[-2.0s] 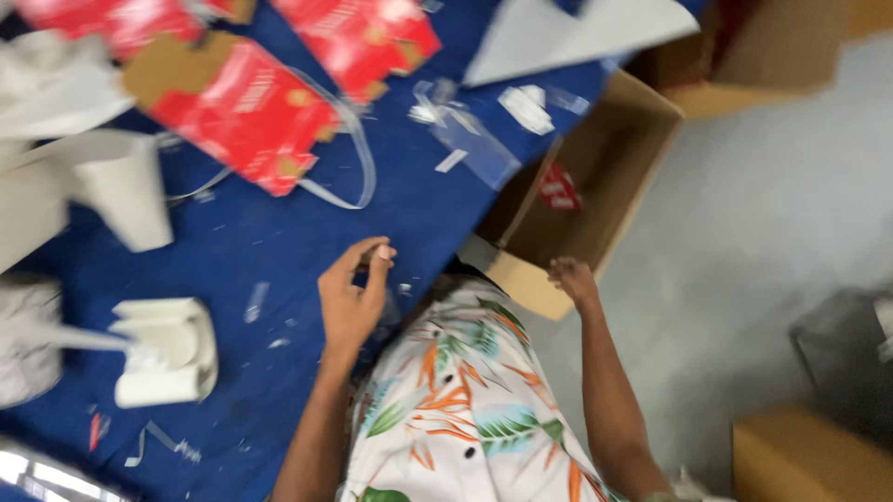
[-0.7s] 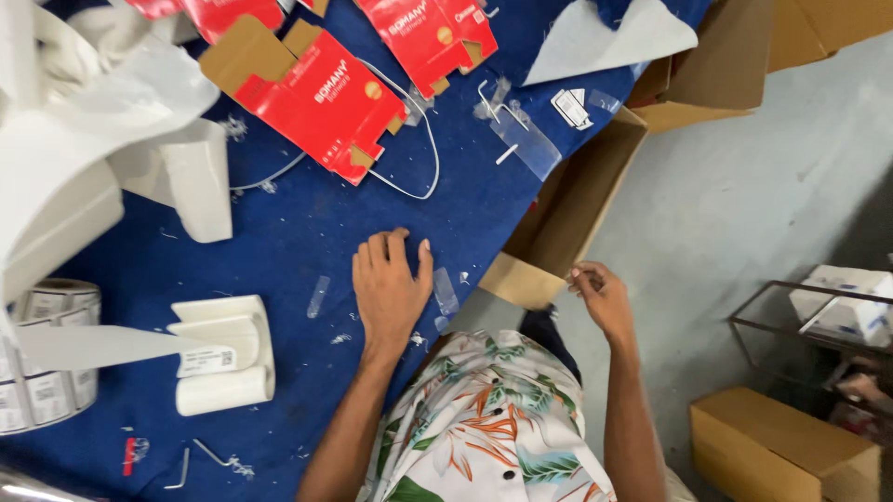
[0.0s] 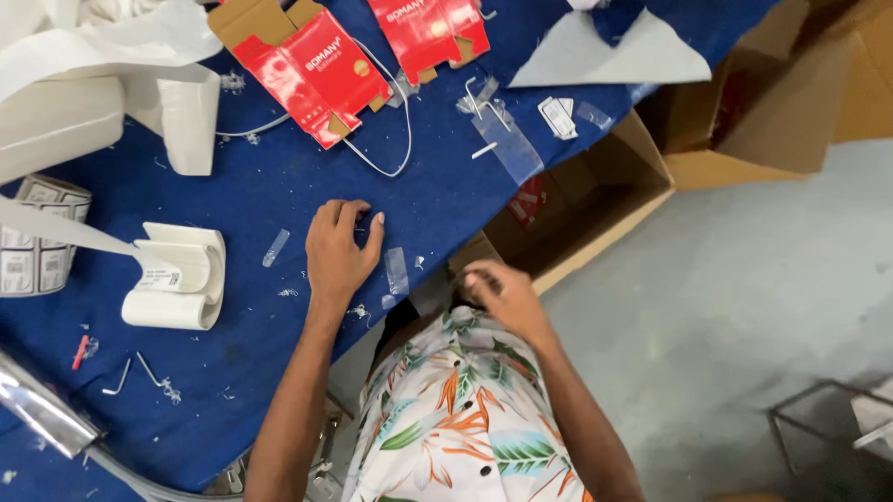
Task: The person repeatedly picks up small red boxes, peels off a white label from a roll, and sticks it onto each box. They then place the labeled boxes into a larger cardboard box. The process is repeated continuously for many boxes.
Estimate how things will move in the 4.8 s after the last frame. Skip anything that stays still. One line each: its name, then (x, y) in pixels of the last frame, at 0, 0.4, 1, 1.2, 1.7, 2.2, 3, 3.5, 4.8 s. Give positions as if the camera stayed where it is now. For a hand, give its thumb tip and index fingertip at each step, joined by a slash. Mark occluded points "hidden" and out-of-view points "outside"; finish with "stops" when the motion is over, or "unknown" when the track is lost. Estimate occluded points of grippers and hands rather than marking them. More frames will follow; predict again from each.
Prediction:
small flat red box: (307, 70) (307, 70) (301, 64) (337, 120) (352, 171) (352, 171) (352, 171) (327, 175) (221, 222)
small white label roll with long backing strip: (176, 279) (176, 279) (176, 279) (176, 279) (176, 279) (118, 290) (135, 263) (131, 278) (131, 278)
loose roll of black-bordered QR labels: (39, 237) (39, 237) (39, 237) (39, 237) (39, 237) (39, 237) (39, 237) (39, 237) outside
long white label: hidden hidden hidden hidden hidden (87, 263) outside (293, 202) hidden
left hand: (377, 219)/(365, 211) (363, 209)/(356, 205) (293, 102)/(289, 100) (304, 164)/(299, 163) (103, 244)/(83, 237) (48, 235)/(67, 230) (14, 173)/(55, 195) (233, 172)/(205, 148) outside
right hand: (471, 283)/(471, 273) (447, 229)/(443, 222) (340, 64)/(362, 34) (367, 119)/(379, 94) (190, 234)/(193, 202) (85, 235)/(68, 218) outside (272, 190)/(291, 166) outside

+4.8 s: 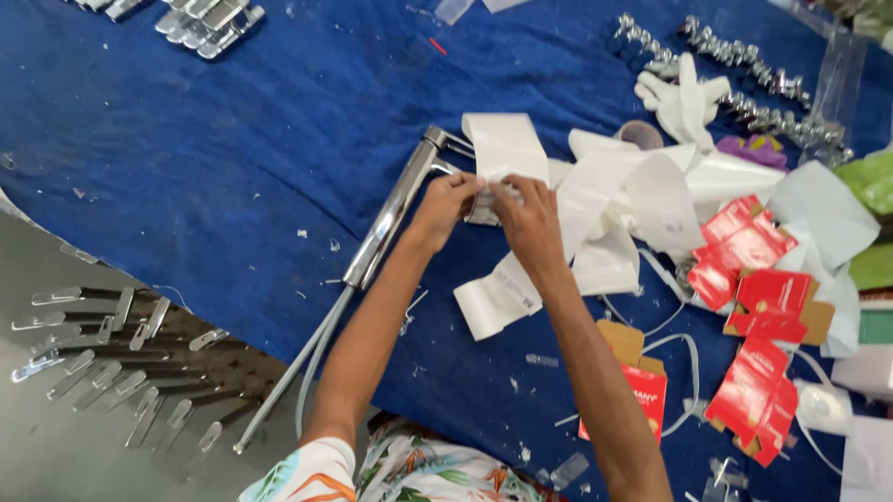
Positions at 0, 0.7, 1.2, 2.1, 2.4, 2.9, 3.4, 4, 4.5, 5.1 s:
small flat red box: (635, 390) (635, 390) (635, 390) (630, 398) (643, 413) outside hidden hidden hidden hidden
small flat red box: (754, 397) (754, 397) (754, 397) (754, 397) (754, 397) (754, 397) (767, 386) (640, 366) (629, 368) (629, 368)
long white label: hidden (625, 378) (625, 378) (625, 378) (660, 406) hidden hidden hidden hidden hidden
small white QR label: hidden (487, 211) (669, 322) (641, 352) (674, 364) hidden hidden hidden hidden hidden
long white label: hidden hidden hidden hidden hidden hidden (533, 290) (533, 290) (544, 319) (562, 364)
left hand: (481, 179)/(485, 188) (479, 182)/(481, 193) (594, 323)/(598, 293) (611, 368)/(627, 356) (658, 376)/(666, 369) (690, 448)/(700, 434) (641, 403)/(640, 392) (532, 263)/(526, 227) (522, 252)/(525, 239) (531, 233)/(525, 208)
right hand: (496, 207)/(494, 186) (495, 212)/(495, 201) (664, 318)/(668, 312) (637, 341)/(650, 316) (692, 411)/(717, 391) outside (758, 404)/(840, 440) (580, 375)/(623, 353) (529, 270)/(538, 260) (596, 346)/(608, 342)

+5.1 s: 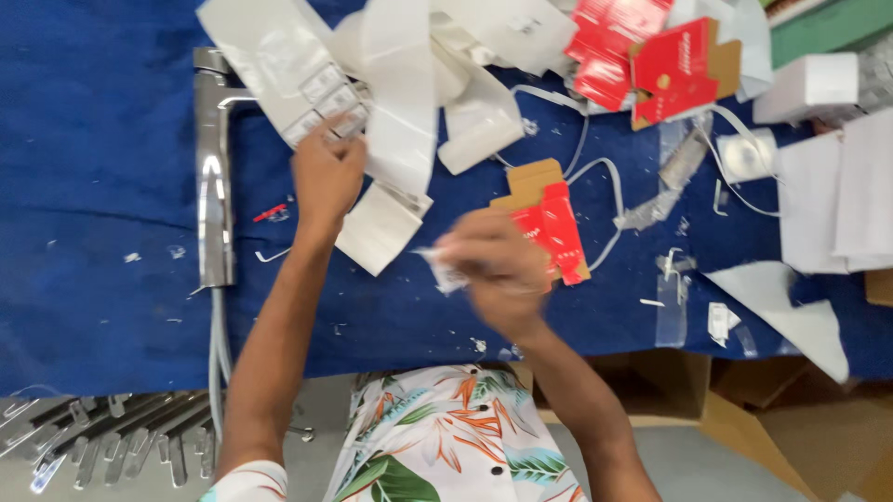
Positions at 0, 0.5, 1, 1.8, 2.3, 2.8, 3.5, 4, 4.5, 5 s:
small flat red box: (544, 226) (542, 226) (533, 230) (529, 235) (529, 235) (529, 235) (514, 217) (511, 215) (509, 216) (507, 249)
loose roll of black-bordered QR labels: (318, 103) (318, 103) (318, 103) (315, 109) (291, 99) (324, 113) (305, 116) stops
long white label: (444, 268) (566, 231) (558, 234) (546, 230) (546, 230) (546, 230) (546, 230) (546, 230) (546, 230) (548, 262)
small white QR label: hidden hidden hidden hidden hidden hidden (581, 192) (534, 171) (526, 175) (543, 212)
left hand: (364, 139)/(346, 112) (544, 249)/(543, 221) (536, 249)/(537, 225) (286, 83)/(280, 78) (294, 81)/(293, 64) (322, 95)/(318, 79) (552, 240)/(529, 190) (551, 240)/(544, 190) (547, 240)/(535, 198) (528, 242)/(503, 203)
right hand: (457, 239)/(461, 232) (559, 214)/(580, 206) (566, 262)/(580, 244) (357, 147)/(354, 128) (333, 122)/(324, 103) (352, 132)/(346, 118) (581, 187)/(592, 163) (529, 170)/(534, 149) (544, 182)/(546, 144) (546, 254)/(558, 243)

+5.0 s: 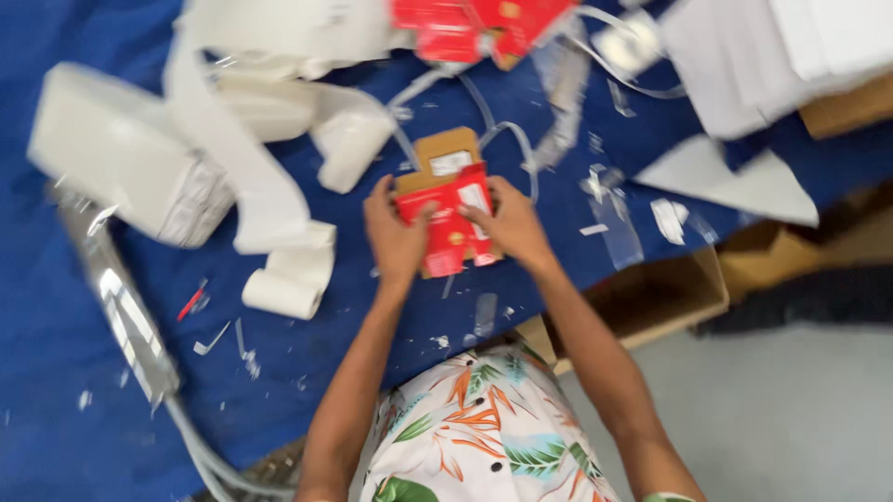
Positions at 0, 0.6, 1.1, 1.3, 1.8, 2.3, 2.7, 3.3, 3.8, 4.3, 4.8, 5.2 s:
small flat red box: (448, 209) (627, 275) hidden hidden hidden hidden hidden hidden hidden hidden hidden hidden
small flat red box: (527, 21) (527, 21) (527, 21) (527, 21) (527, 21) (527, 21) (527, 21) (527, 21) outside (623, 86) (500, 156) (449, 179)
small flat red box: (440, 25) (440, 25) (440, 25) (440, 25) (440, 25) (440, 25) (440, 25) (440, 25) outside outside (429, 171) hidden
white plastic strap loops: (509, 156) (509, 156) (475, 181) (490, 203) (453, 155) (106, 283) (34, 375) (30, 366) stops
left hand: (437, 203)/(397, 175) (477, 193)/(447, 157) (480, 175)/(476, 170) (473, 193)/(469, 178) (463, 166)/(463, 152) (39, 319)/(17, 289) outside (358, 184)/(343, 160) outside outside (410, 172)/(386, 137) (400, 173)/(393, 135)
right hand: (462, 206)/(475, 187) (646, 286)/(644, 292) (623, 158)/(632, 140) (591, 79)/(598, 60) (484, 231)/(483, 204) (428, 269)/(425, 257) (439, 257)/(438, 242) (604, 133)/(603, 126) outside (628, 119)/(623, 103) (535, 162)/(526, 141) (479, 176)/(494, 158)

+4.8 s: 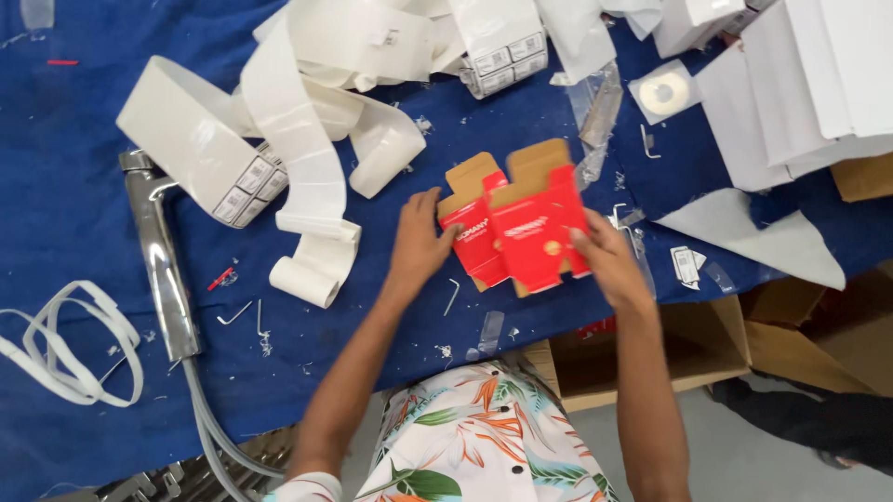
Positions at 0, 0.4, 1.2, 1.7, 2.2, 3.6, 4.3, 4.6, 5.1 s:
small flat red box: (539, 223) (486, 236) (478, 239) (478, 239) (478, 239) (471, 238) (432, 251) stops
small white label roll with long backing strip: (315, 264) (315, 264) (304, 252) (318, 247) (322, 246) (301, 258) stops
long white label: hidden hidden hidden (325, 214) (316, 201) (516, 239) (494, 254) stops
small white QR label: hidden hidden hidden hidden hidden hidden hidden (183, 223) (372, 181)
left hand: (454, 223)/(438, 190) (445, 223)/(445, 189) (274, 210)/(270, 198) (295, 192)/(290, 177) (306, 183)/(300, 167) (437, 231)/(418, 199) (182, 193)/(202, 202) (197, 191)/(215, 203) (245, 199)/(227, 192)
right hand: (571, 233)/(565, 212) (516, 237)/(533, 222) (312, 203)/(329, 185) (306, 213)/(297, 196) (309, 215)/(298, 206) (499, 266)/(530, 243) (196, 218)/(179, 205) (194, 219)/(181, 213) (385, 183)/(387, 175)

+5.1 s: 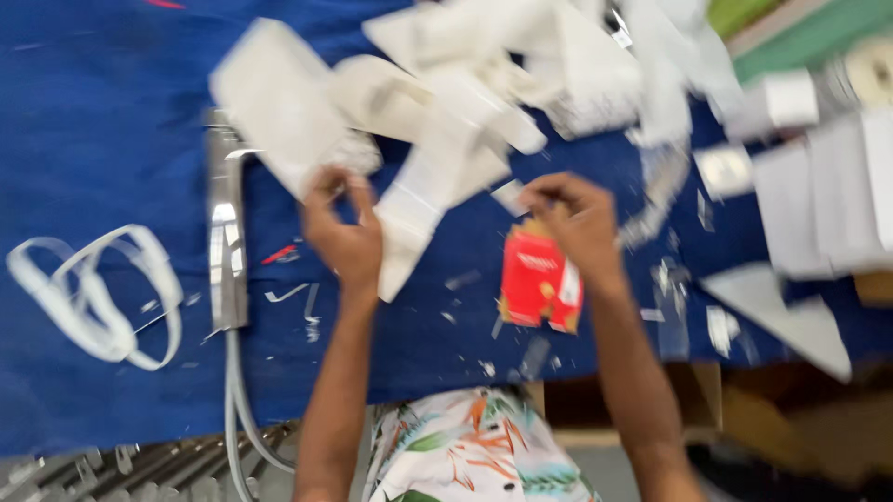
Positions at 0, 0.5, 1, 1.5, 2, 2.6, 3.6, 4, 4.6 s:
small flat red box: (541, 279) (555, 265) (555, 267) (607, 288) (688, 386) hidden hidden hidden hidden
small flat red box: hidden (522, 257) (522, 257) (522, 257) (571, 268) (549, 277) (549, 277) (549, 277) (547, 265)
small white label roll with long backing strip: (399, 251) (399, 251) (399, 251) (399, 251) (399, 251) (399, 251) (379, 236) (394, 257) (394, 257)
long white label: (569, 284) (569, 284) (569, 284) (618, 299) (687, 401) hidden hidden hidden hidden
small white QR label: (511, 197) (625, 228) (571, 230) (623, 246) (715, 390) hidden hidden hidden hidden
long white label: hidden hidden hidden hidden hidden hidden (390, 190) (540, 240) (561, 272)
left hand: (371, 188)/(354, 178) (592, 273)/(593, 246) (579, 267)/(587, 251) (628, 271)/(638, 260) (540, 254)/(535, 232) (375, 206)/(348, 180) (385, 157)/(390, 171) (372, 147)/(364, 141) (540, 276)/(540, 251)
right hand: (525, 202)/(527, 194) (629, 230)/(631, 228) (557, 233)/(584, 201) (614, 298)/(614, 283) (687, 399)/(681, 412) (448, 231)/(470, 206) (390, 196)/(391, 187) (553, 231)/(557, 222) (561, 259)/(582, 252)

